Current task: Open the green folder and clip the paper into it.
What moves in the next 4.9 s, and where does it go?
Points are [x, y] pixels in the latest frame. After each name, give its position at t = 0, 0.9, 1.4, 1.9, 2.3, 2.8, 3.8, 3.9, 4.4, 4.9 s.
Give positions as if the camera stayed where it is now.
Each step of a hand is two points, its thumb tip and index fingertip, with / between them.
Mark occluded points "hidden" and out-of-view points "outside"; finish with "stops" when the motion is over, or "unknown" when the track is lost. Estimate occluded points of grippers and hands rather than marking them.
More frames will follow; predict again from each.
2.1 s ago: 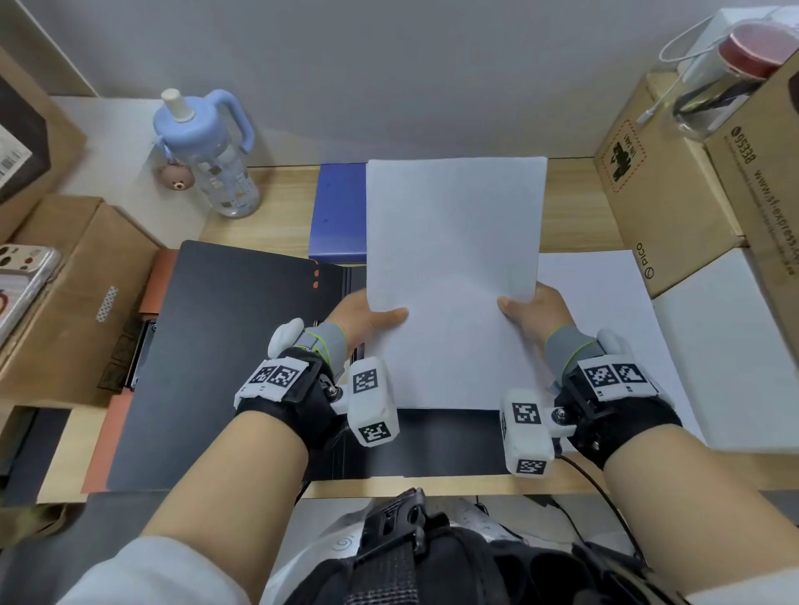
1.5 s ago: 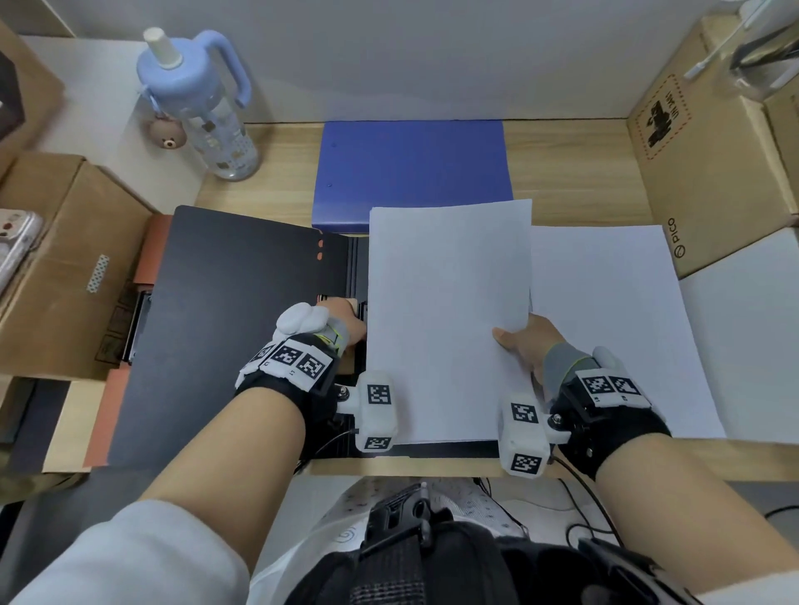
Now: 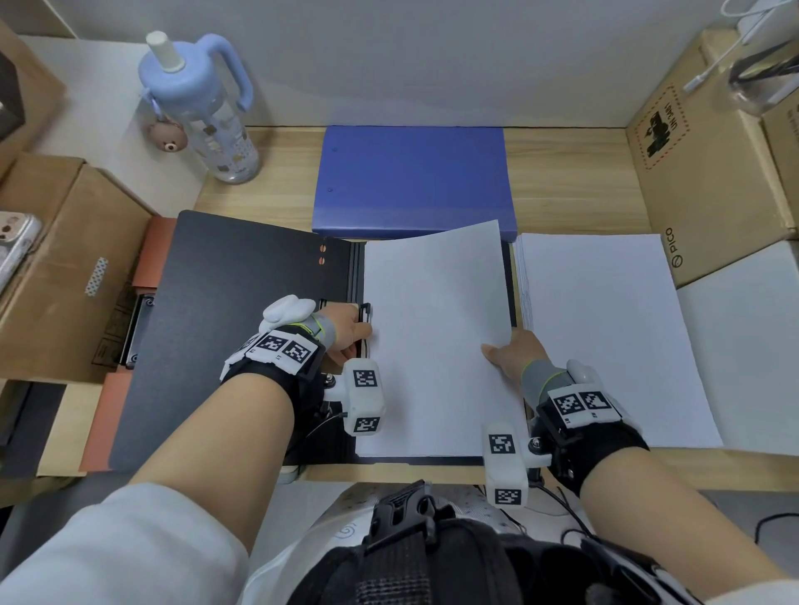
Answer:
sheaf of white paper: [437, 343] [437, 341] [431, 353] [359, 327] [359, 327] [359, 327] hidden hidden hidden hidden
green folder with black lining: [312, 324] [312, 324] [312, 324] [312, 324] [290, 337] [259, 335] [430, 328] [429, 335] [428, 351] [425, 325]
left hand: [367, 330]/[358, 338] [376, 333]/[361, 345] [380, 323]/[359, 339] [218, 282]/[190, 261] [179, 309]/[149, 298] [151, 254]/[166, 254] [371, 291]/[356, 286] [368, 298]/[355, 297] [362, 297]/[346, 288] [362, 223]/[364, 236]
right hand: [487, 345]/[496, 339] [485, 343]/[493, 337] [471, 282]/[499, 249] [324, 291]/[333, 263] [280, 309]/[289, 281] [210, 264]/[238, 226] [483, 294]/[474, 246] [486, 306]/[482, 260] [484, 340]/[486, 315] [473, 326]/[496, 292]

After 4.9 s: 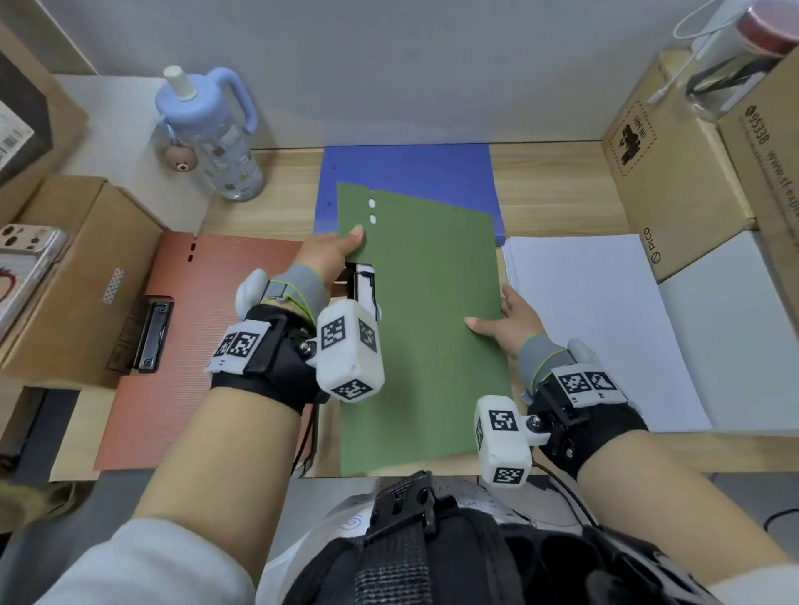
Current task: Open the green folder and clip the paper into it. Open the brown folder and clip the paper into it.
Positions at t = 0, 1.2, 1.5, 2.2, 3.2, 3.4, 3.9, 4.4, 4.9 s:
green folder with black lining: [422, 327] [411, 196] [408, 181] [405, 190] stops
brown folder: [206, 343] [206, 343] [206, 343] [206, 343] [206, 343] [206, 343] [242, 343] [306, 345] [414, 348]
left hand: [361, 228]/[363, 241] [349, 218]/[360, 239] [350, 208]/[354, 233] [359, 220]/[368, 227] [198, 325]/[163, 309] [183, 328]/[150, 316] [172, 322]/[139, 321] [243, 306]/[229, 317] [357, 316]/[349, 327]
right hand: [467, 322]/[488, 292] [506, 225]/[503, 227] [498, 204]/[495, 203] [482, 221]/[481, 224] [329, 315]/[327, 316] [321, 319]/[323, 323] [316, 324]/[320, 326] [383, 332]/[385, 340] [483, 324]/[486, 332]

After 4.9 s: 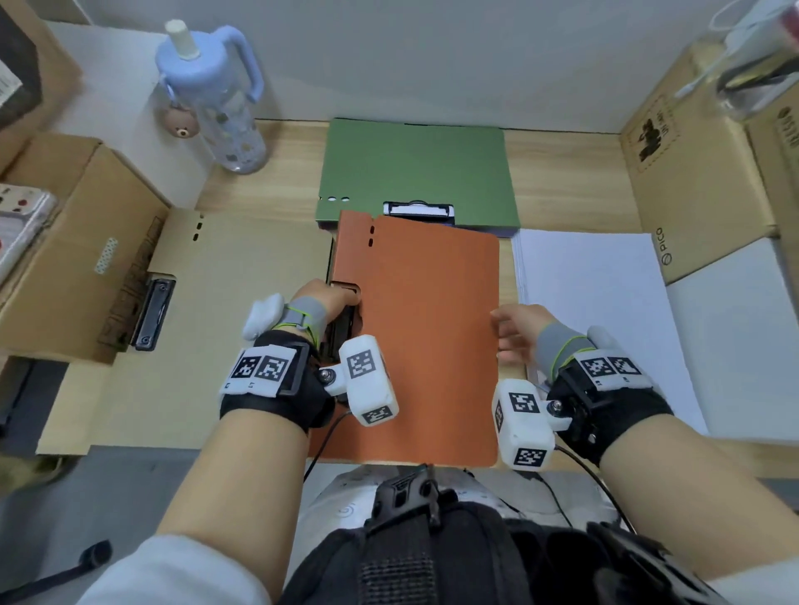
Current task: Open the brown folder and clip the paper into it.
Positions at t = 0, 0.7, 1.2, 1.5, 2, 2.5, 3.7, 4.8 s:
brown folder: [418, 337] [447, 341] [441, 327] [412, 336] [344, 346] [349, 338] stops
left hand: [360, 302]/[351, 312] [380, 309]/[376, 323] [452, 218]/[423, 206] [410, 216]/[384, 188] [255, 223]/[269, 205] [184, 268]/[180, 253] [413, 256]/[419, 249] [538, 294]/[547, 305]
right hand: [489, 316]/[492, 325] [522, 282]/[527, 298] [457, 211]/[443, 234] [408, 206]/[393, 225] [392, 290]/[384, 275] [405, 324]/[403, 298] [472, 290]/[471, 274] [620, 344]/[658, 339]

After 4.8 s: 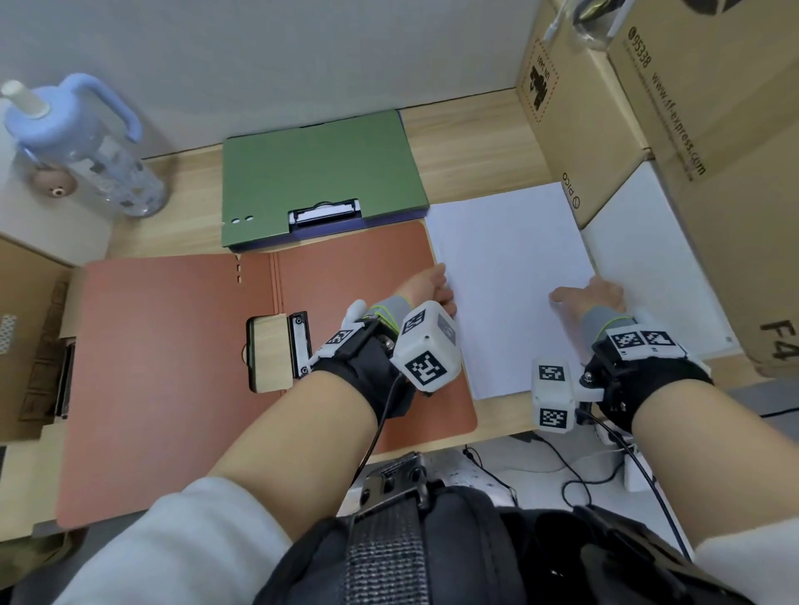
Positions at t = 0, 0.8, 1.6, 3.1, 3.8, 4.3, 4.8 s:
sheaf of white paper: [514, 287] [520, 281] [367, 188] [306, 205] [347, 262] [360, 322] [360, 327]
left hand: [447, 269]/[458, 278] [470, 316]/[480, 297] [307, 267]/[320, 239] [292, 270]/[294, 245] [276, 253]/[311, 277] unknown
right hand: [546, 297]/[586, 283] [557, 305]/[585, 286] [444, 201]/[450, 182] [406, 233]/[406, 211] [423, 259]/[421, 245] [417, 312]/[425, 305] [418, 315]/[427, 310]

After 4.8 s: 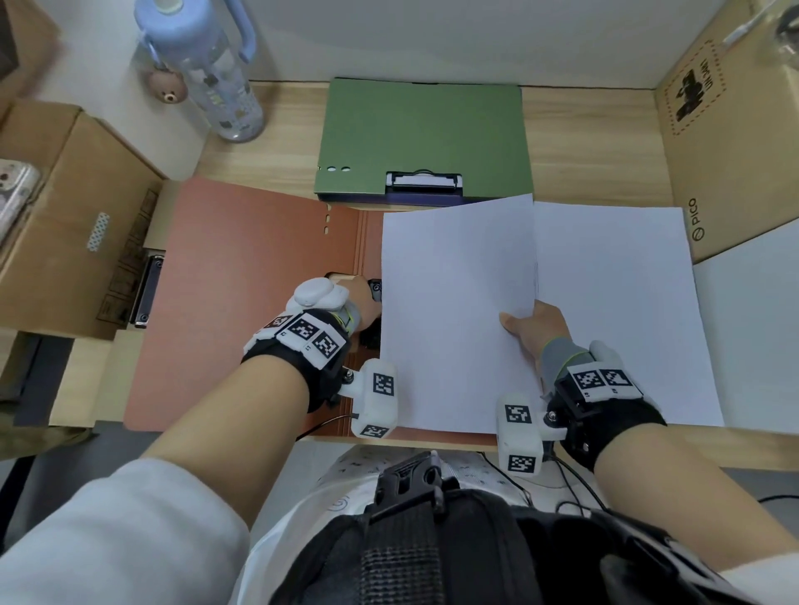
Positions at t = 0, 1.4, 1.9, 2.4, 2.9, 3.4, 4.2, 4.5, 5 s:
brown folder: [350, 314] [350, 314] [350, 314] [350, 314] [350, 314] [321, 319] [310, 297] [368, 290] [433, 304]
sheaf of white paper: [458, 314] [444, 317] [444, 317] [431, 320] stops
left hand: [375, 301]/[366, 301] [374, 304]/[361, 323] [380, 307]/[366, 311] [386, 305]/[360, 305] [260, 248]/[247, 239] [193, 287]/[148, 264] [230, 145]/[261, 174] [346, 168]/[353, 174] [394, 231]/[379, 220]
right hand: [499, 312]/[505, 308] [490, 314]/[496, 311] [489, 314]/[496, 311] [498, 278]/[534, 251] [341, 261]/[361, 232] [264, 284]/[292, 256] [259, 161]/[286, 115] [354, 170]/[369, 133] [493, 216]/[478, 189]

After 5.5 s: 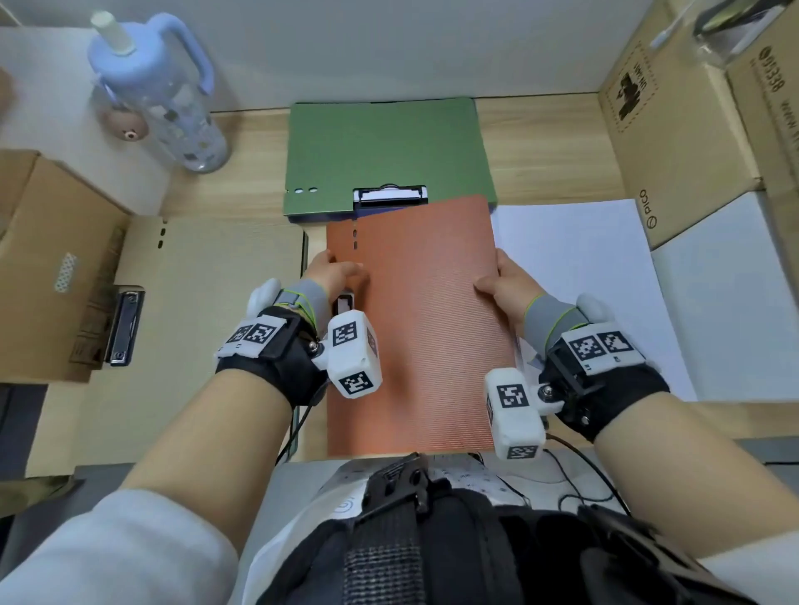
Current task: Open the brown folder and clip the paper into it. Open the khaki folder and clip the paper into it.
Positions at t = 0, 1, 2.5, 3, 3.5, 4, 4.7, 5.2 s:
brown folder: [418, 327] [380, 215] [384, 148] stops
khaki folder: [194, 331] [194, 331] [194, 331] [194, 331] [194, 331] [194, 331] [213, 355] [332, 352]
left hand: [361, 265]/[342, 260] [263, 152]/[268, 164] [305, 174]/[312, 196] [323, 187]/[326, 185] [256, 276]/[255, 266] [153, 318]/[101, 301] [144, 331]/[143, 345] [256, 314]/[260, 324]
right hand: [472, 281]/[474, 252] [464, 240]/[514, 222] [481, 178]/[480, 187] [443, 192]/[440, 194] [349, 263]/[342, 262] [298, 307]/[296, 306] [309, 317]/[312, 320] [416, 317]/[421, 325]

